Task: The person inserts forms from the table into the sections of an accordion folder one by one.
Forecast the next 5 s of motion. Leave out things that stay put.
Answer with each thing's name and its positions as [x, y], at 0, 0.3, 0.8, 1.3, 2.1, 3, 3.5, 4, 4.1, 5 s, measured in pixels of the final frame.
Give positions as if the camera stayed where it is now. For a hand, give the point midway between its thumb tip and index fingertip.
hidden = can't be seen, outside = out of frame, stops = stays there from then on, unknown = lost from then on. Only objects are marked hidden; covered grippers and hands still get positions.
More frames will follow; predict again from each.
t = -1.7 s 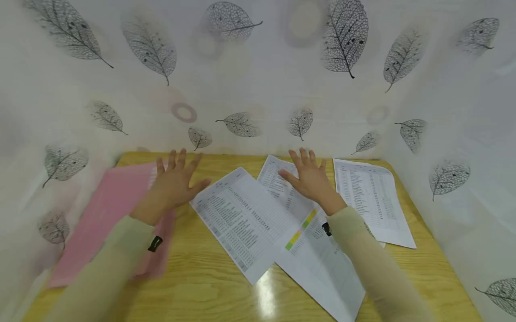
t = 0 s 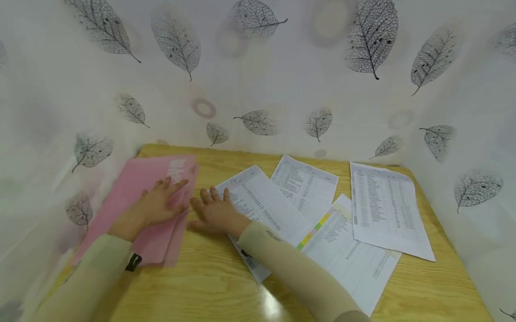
left hand: [186, 192] [187, 193] [186, 194] [177, 186] [142, 168] [136, 168] [140, 169] [139, 168] [139, 168] [143, 169]

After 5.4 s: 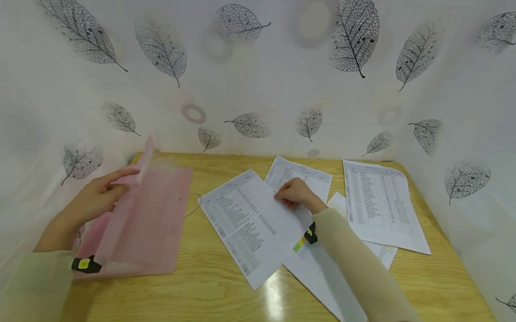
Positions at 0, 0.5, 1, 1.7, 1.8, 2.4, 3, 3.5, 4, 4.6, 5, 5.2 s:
pink accordion folder: [138, 218] [138, 219] [138, 219] [137, 220] [137, 220] [137, 220] [137, 219] [135, 220] [129, 220] [126, 219] [120, 219] [120, 219]
white printed form: [253, 225] [251, 226] [253, 221] [251, 204] [250, 204] [242, 193] [227, 188] [207, 190] [190, 196] [179, 200] [166, 206] [160, 206]
right hand: [277, 198] [276, 196] [276, 192] [276, 189] [275, 191] [271, 183] [257, 178] [239, 178] [222, 182] [211, 186] [199, 192] [193, 197]

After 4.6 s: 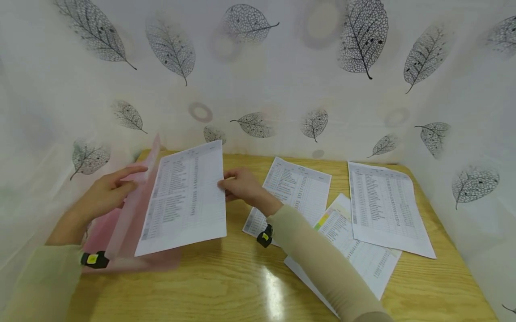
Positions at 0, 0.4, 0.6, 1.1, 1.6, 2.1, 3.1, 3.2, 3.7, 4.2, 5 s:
white printed form: [185, 198] [172, 203] [166, 203] [162, 203] [157, 204] [154, 203] [153, 205] [153, 205] [152, 204] [159, 206] [159, 206]
right hand: [216, 185] [205, 190] [198, 195] [191, 198] [182, 198] [175, 199] [169, 200] [169, 200] [168, 201] [174, 197] [243, 182]

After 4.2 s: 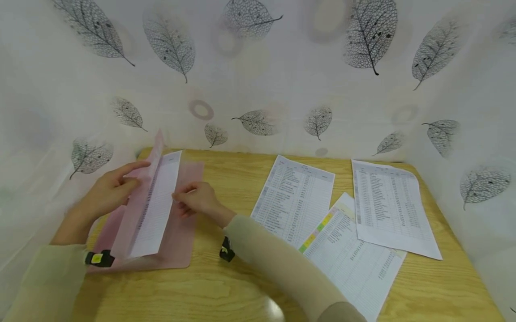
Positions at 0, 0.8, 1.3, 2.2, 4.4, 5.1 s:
pink accordion folder: [133, 215] [135, 214] [135, 215] [138, 215] [145, 212] [146, 213]
left hand: [144, 170] [144, 170] [146, 171] [149, 173] [154, 172] [156, 172]
right hand: [174, 197] [245, 181] [285, 177] [378, 178] [419, 196] [414, 194]

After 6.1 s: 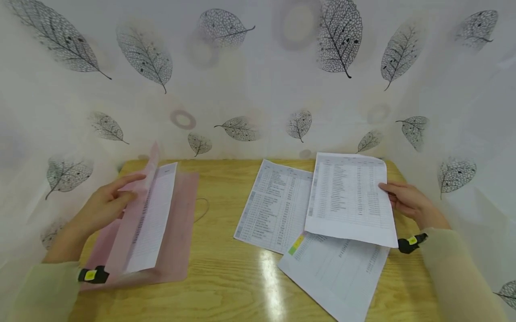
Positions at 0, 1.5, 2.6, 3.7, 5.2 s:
white printed form: [351, 198] [253, 208] [218, 206] [202, 208] [188, 214]
right hand: [377, 183] [279, 180] [245, 178] [232, 178] [211, 189]

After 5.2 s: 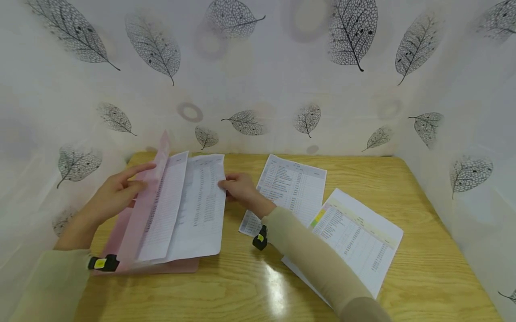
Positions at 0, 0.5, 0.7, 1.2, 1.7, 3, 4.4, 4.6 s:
white printed form: [194, 207] [191, 208] [189, 208] [188, 209] [187, 210] [183, 210] [187, 212] [187, 212]
right hand: [217, 182] [209, 187] [205, 188] [206, 190] [200, 193] [192, 195] [219, 185] [233, 182]

